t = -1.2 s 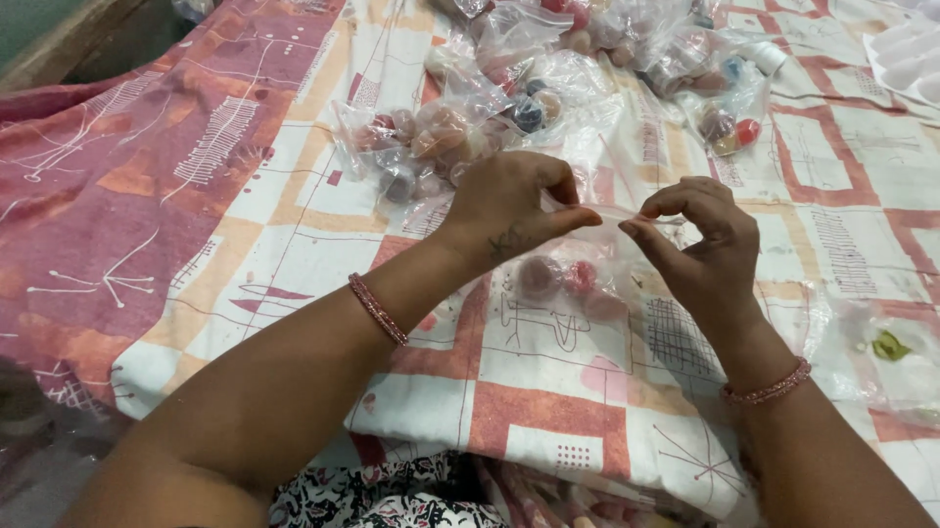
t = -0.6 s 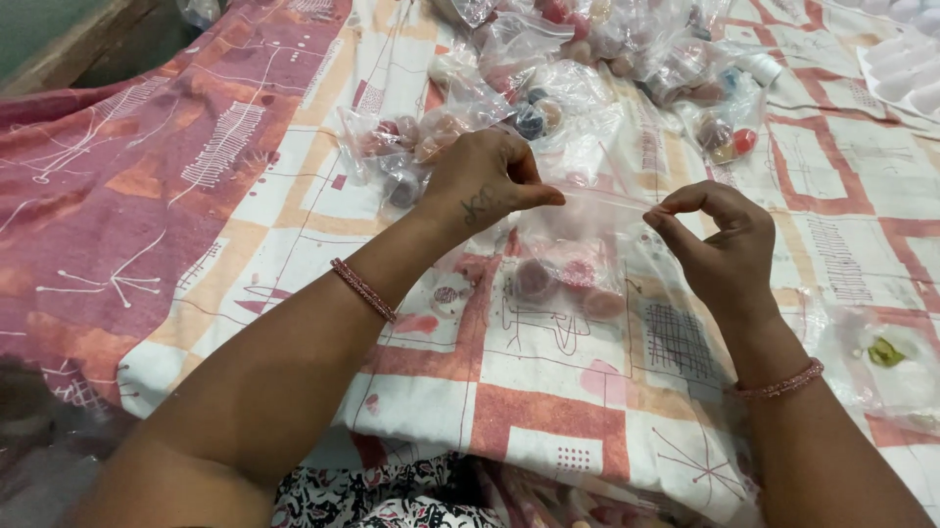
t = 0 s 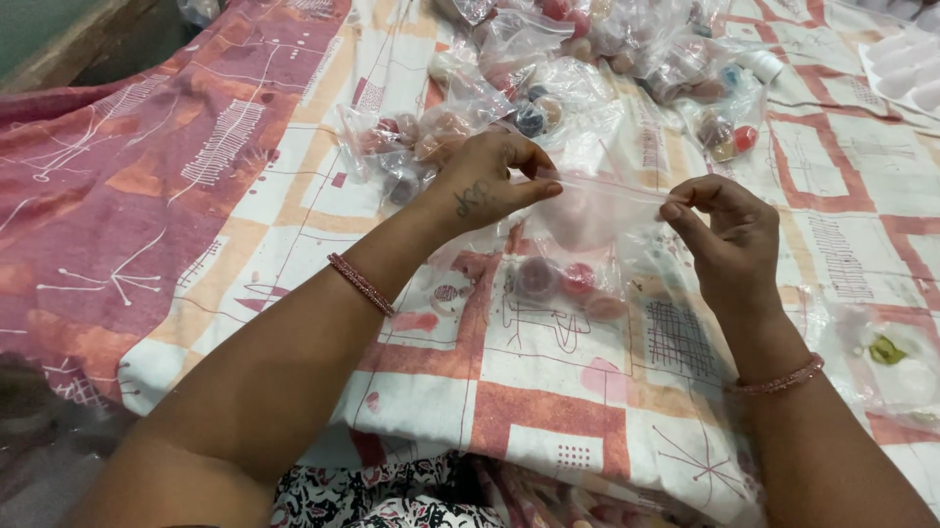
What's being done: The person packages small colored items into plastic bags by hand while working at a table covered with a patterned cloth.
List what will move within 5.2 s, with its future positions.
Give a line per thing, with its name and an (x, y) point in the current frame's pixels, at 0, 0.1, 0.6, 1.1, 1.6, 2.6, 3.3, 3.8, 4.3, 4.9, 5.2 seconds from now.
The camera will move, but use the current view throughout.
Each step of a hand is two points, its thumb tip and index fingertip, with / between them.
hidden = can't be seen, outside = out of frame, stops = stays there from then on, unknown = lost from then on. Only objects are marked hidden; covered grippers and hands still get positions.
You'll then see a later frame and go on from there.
clear zip bag with dark, red and peach items: (585, 246) (587, 246) (487, 158) outside hidden hidden hidden hidden hidden hidden hidden
clear zip bag with cream and red items: hidden hidden hidden (497, 195) (497, 195) (529, 219) (538, 243) (534, 250) (565, 258) (594, 224) (538, 192)
left hand: (560, 194)/(550, 181) (566, 208)/(555, 197) (406, 145)/(424, 169) outside (335, 225)/(322, 188) (572, 161)/(574, 160) (524, 132)/(529, 140) (544, 117)/(549, 155) (587, 313)/(561, 247) (570, 220)/(573, 199) (542, 152)/(526, 154)
right hand: (664, 210)/(671, 207) (671, 209)/(675, 202) (695, 197)/(683, 198) (666, 201)/(659, 195) (649, 216)/(642, 212) (624, 254)/(638, 181) (598, 282)/(590, 225) (596, 287)/(588, 221) (613, 254)/(612, 223) (653, 226)/(641, 196) (645, 228)/(630, 197)

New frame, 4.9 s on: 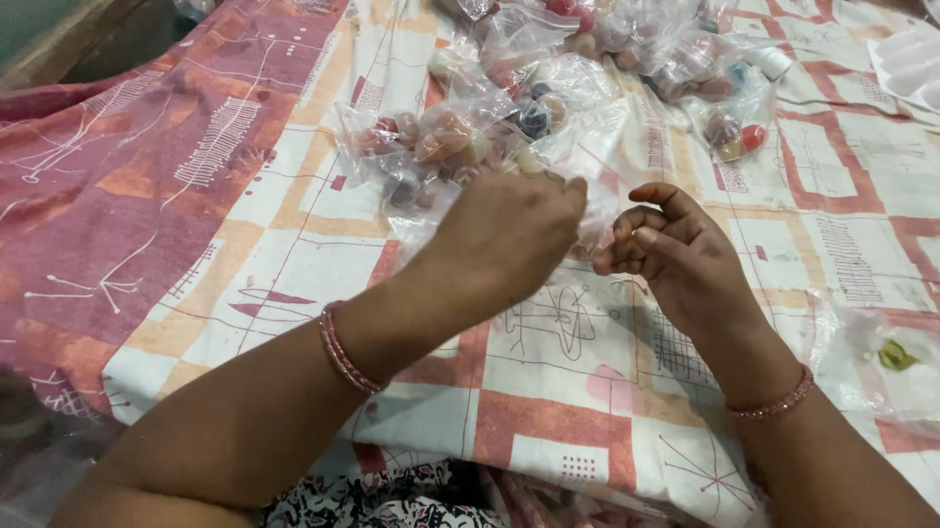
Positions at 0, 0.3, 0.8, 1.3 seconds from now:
clear zip bag with cream and red items: (585, 227) (525, 194) (497, 197) (477, 182)
left hand: (560, 223)/(563, 201) (530, 153)/(514, 155) (507, 136)/(494, 125) (485, 93)/(480, 97)
right hand: (646, 229)/(633, 198) (638, 231)/(623, 198) (626, 236)/(613, 200) (622, 239)/(610, 200)

